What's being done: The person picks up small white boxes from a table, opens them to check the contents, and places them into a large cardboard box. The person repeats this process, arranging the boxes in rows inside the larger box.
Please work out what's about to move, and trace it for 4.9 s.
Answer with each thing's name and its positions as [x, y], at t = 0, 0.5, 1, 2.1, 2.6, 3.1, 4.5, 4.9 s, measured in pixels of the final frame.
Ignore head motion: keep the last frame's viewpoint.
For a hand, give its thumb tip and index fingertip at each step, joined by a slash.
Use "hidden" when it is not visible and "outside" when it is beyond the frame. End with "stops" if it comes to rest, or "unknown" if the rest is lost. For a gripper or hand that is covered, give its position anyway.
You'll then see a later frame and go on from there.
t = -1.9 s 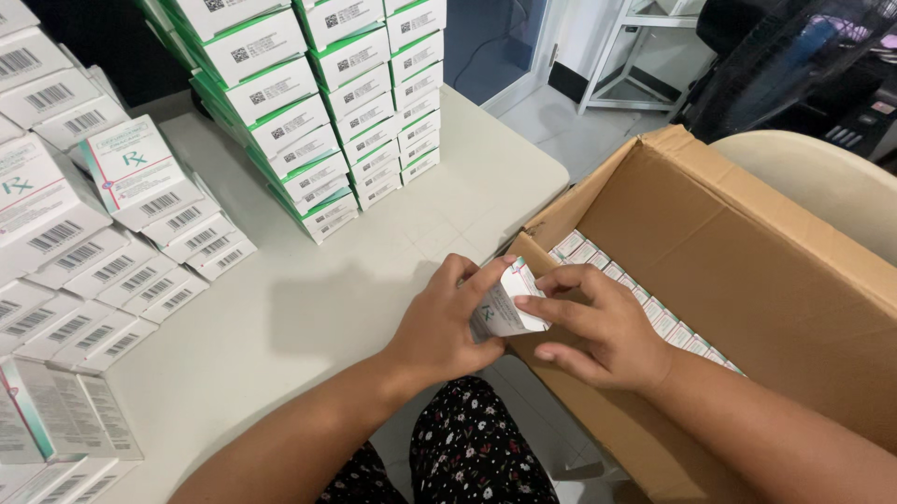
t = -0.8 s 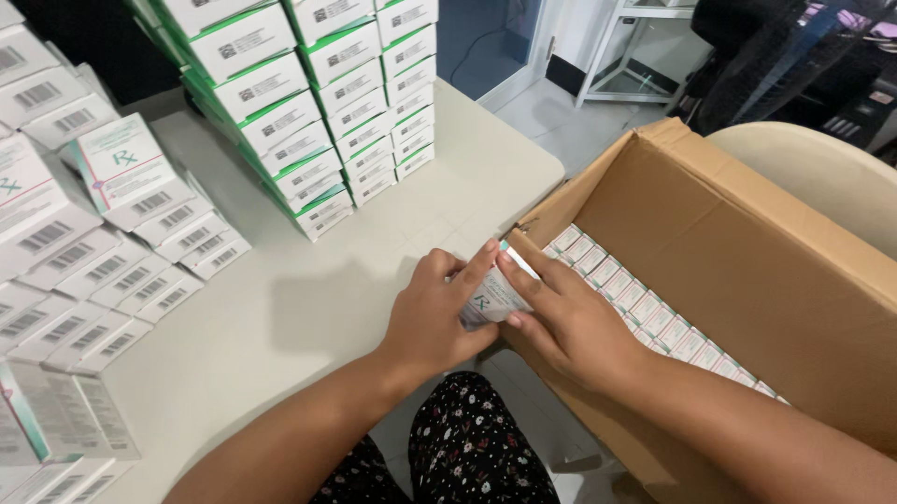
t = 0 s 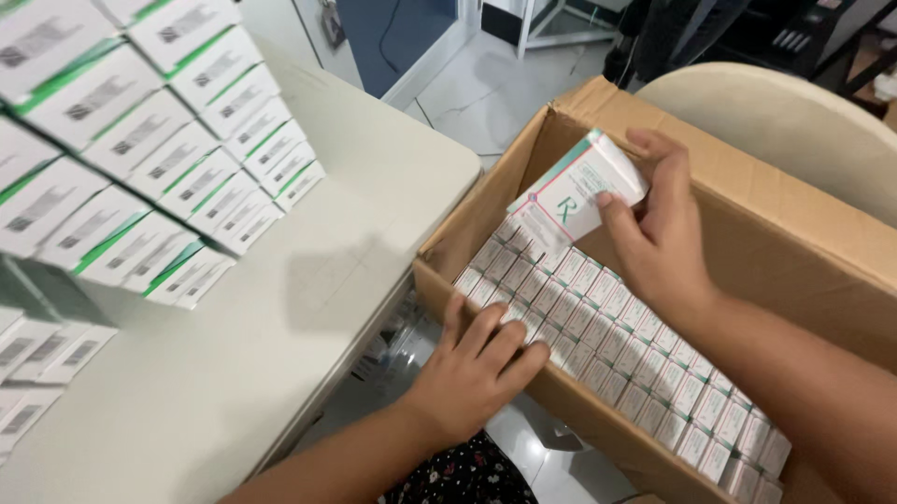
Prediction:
white Rx medicine box: [575, 196] [484, 280] [466, 302] hidden hidden hidden hidden hidden
white Rx medicine box: outside outside outside outside outside [195, 329] [343, 413] [341, 402]
left hand: [518, 372]/[545, 339] [527, 363]/[526, 369] [529, 366]/[533, 361] [137, 461]/[158, 428] [131, 463]/[121, 441] [173, 414]/[172, 335] [318, 462]/[281, 395] [321, 442]/[279, 386]
right hand: [602, 198]/[628, 143] [492, 298]/[497, 270] [490, 317]/[471, 286] outside outside [201, 494]/outside [369, 453]/[356, 379] [370, 438]/[359, 369]

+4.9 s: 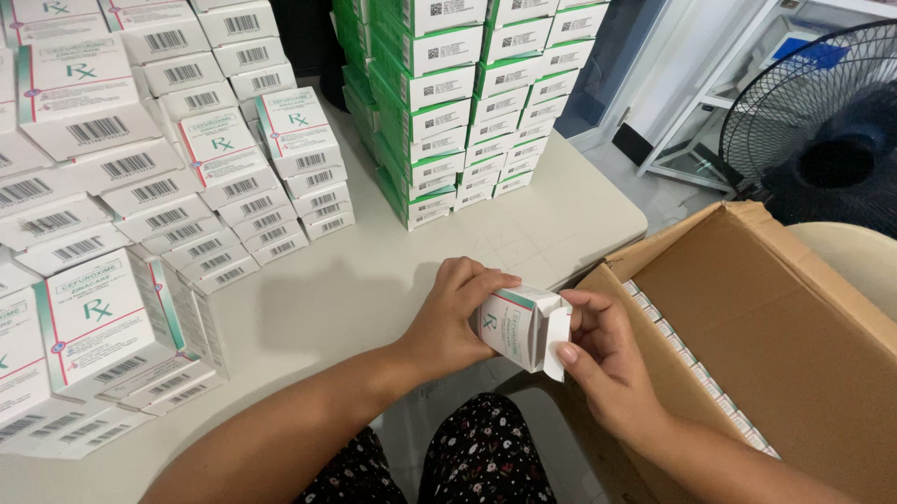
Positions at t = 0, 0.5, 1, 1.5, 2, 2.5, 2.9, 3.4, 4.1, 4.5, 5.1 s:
white Rx medicine box: [523, 328] [515, 314] [512, 310] [513, 314] [504, 310] [653, 281] [735, 291] [635, 298] [603, 307] [594, 308] hidden
left hand: [508, 345]/[517, 284] [499, 330]/[510, 277] [496, 330]/[501, 277] [501, 338]/[501, 279] [497, 340]/[488, 277] [602, 363]/[587, 259] [651, 422]/[704, 364] [667, 403]/[676, 392] [666, 404]/[681, 389] [651, 422]/[700, 378] [459, 322]/[457, 313]
right hand: [564, 347]/[565, 300] [553, 336]/[558, 290] [553, 330]/[556, 296] [552, 329]/[561, 303] [532, 373]/[545, 302] [679, 298]/[689, 253] [740, 305]/[745, 256] [667, 300]/[637, 287] [609, 313]/[608, 301] [610, 329]/[612, 308] [569, 225]/[574, 189]

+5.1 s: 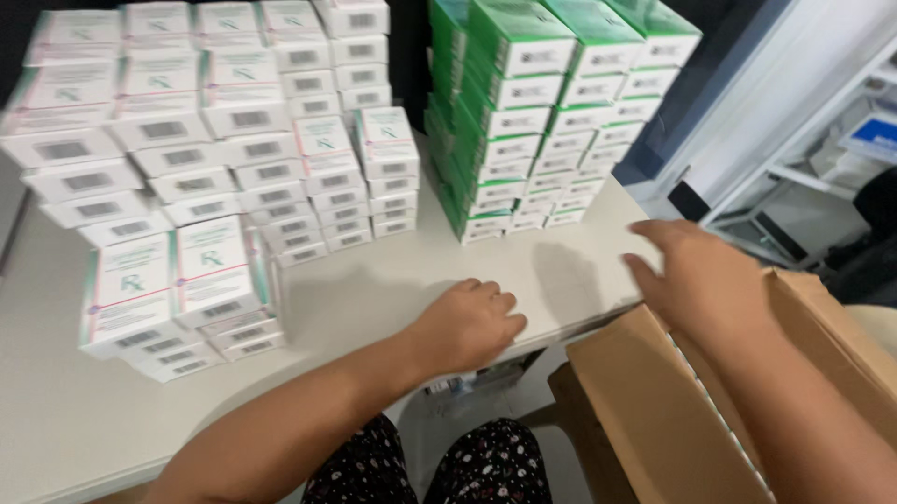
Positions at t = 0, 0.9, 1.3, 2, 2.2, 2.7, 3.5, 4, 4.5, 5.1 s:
white Rx medicine box: [385, 140] [409, 156] [512, 292] [524, 355] [524, 357] [528, 364] stops
left hand: [506, 336]/[505, 327] [434, 259]/[441, 232] [490, 325]/[499, 272] [512, 400]/[520, 307] [510, 379]/[526, 311] [496, 377]/[529, 326] [515, 386]/[524, 324] [513, 387]/[533, 331] [500, 386]/[537, 334] [508, 377]/[535, 325]
right hand: [628, 262]/[636, 230] [419, 206]/[400, 175] [524, 354]/[518, 323] [556, 367]/[555, 311] [559, 369]/[554, 318] [550, 384]/[561, 335] [555, 394]/[565, 336] [556, 368]/[552, 330] stops

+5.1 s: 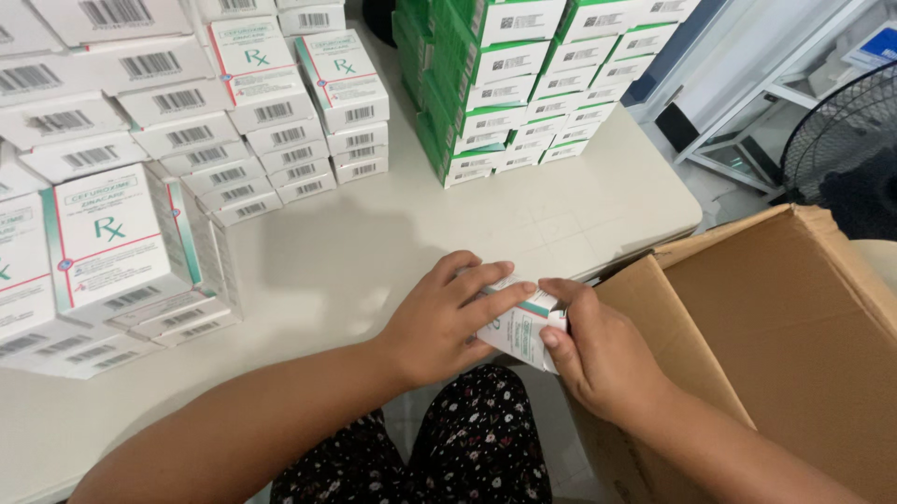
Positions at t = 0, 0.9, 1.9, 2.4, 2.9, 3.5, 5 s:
white Rx medicine box: [521, 326] [511, 333] [829, 186] [717, 298] [651, 284] [635, 289] [653, 286]
left hand: [498, 342]/[531, 287] [492, 357]/[523, 290] [546, 363]/[589, 311] [671, 429]/[737, 382] [689, 405]/[722, 385] [672, 428]/[737, 388] [659, 424]/[686, 403]
right hand: [548, 328]/[554, 283] [543, 353]/[539, 269] [860, 217]/outside [738, 304]/[740, 268] [644, 299]/[655, 284] [638, 304]/[643, 277] [666, 299]/[649, 274]

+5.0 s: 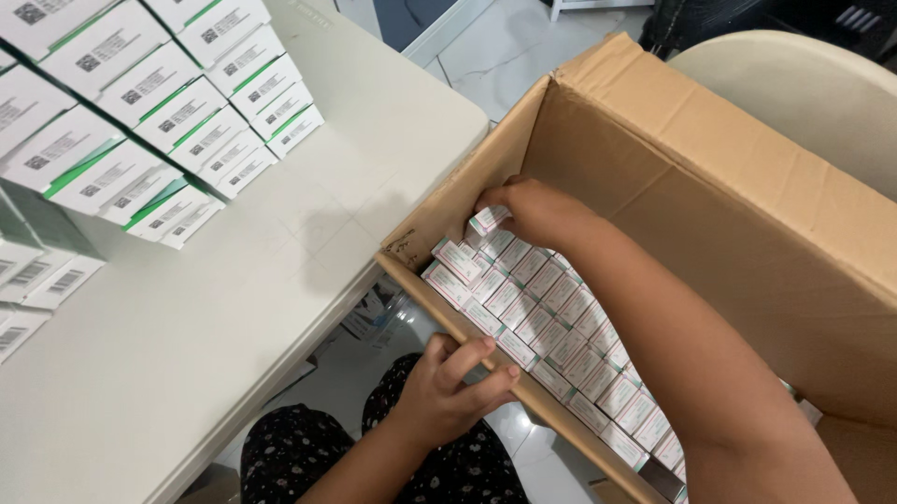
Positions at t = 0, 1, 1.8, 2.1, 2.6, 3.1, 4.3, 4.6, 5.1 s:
white Rx medicine box: [458, 262] [458, 262] [458, 262] [458, 262] [464, 251] [480, 246] [454, 260] [454, 260] hidden
white Rx medicine box: [488, 221] [464, 241] [473, 239] [473, 241] [474, 233] [489, 229] [466, 253] [459, 247] hidden
left hand: [515, 391]/[513, 373] [516, 403]/[514, 374] [516, 399]/[524, 356] [521, 397]/[527, 358] [521, 394]/[527, 356] [513, 389]/[517, 362] [515, 402]/[515, 367] [513, 402]/[517, 363] [512, 416]/[541, 352]
right hand: [506, 229]/[478, 210] [465, 303]/[451, 232] [483, 286]/[456, 228] [467, 298]/[459, 231] [465, 286]/[472, 224] [488, 266]/[485, 202] [490, 269]/[449, 242] [486, 266]/[452, 224] [534, 255]/[488, 205]

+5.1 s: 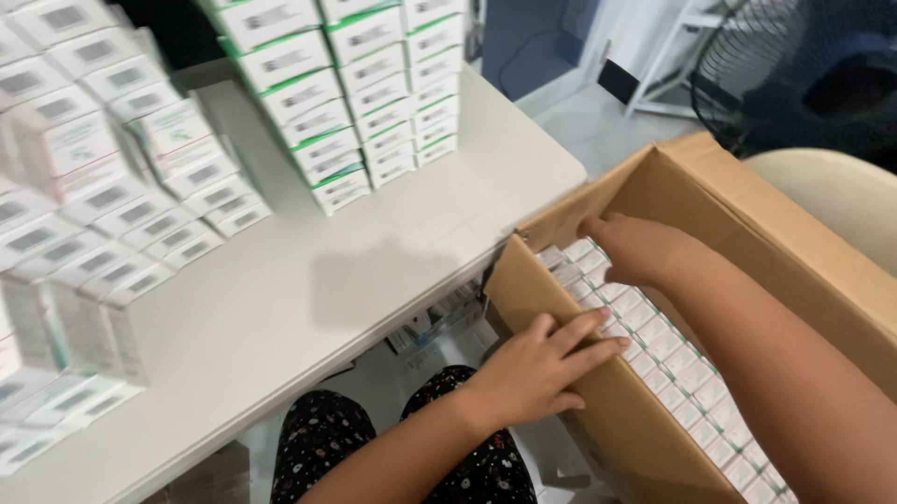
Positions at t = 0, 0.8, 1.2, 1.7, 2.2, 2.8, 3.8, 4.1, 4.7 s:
white Rx medicine box: [182, 144] [182, 144] [189, 138] [259, 208] [447, 255] [430, 249] [435, 265] [433, 262] [423, 247]
left hand: [580, 407]/[622, 347] [321, 290]/[325, 269] [297, 253]/[295, 230] [291, 275]/[264, 208] [448, 310]/[412, 222] [416, 280]/[413, 220] [432, 294]/[428, 225] [430, 291]/[427, 226] [418, 275]/[418, 218]
right hand: [613, 281]/[580, 235] [220, 208]/[199, 174] [169, 168]/[223, 123] [264, 248]/[266, 196] [468, 301]/[433, 254] [456, 273]/[461, 217] [464, 289]/[470, 243] [459, 284]/[466, 239] [448, 282]/[453, 233]

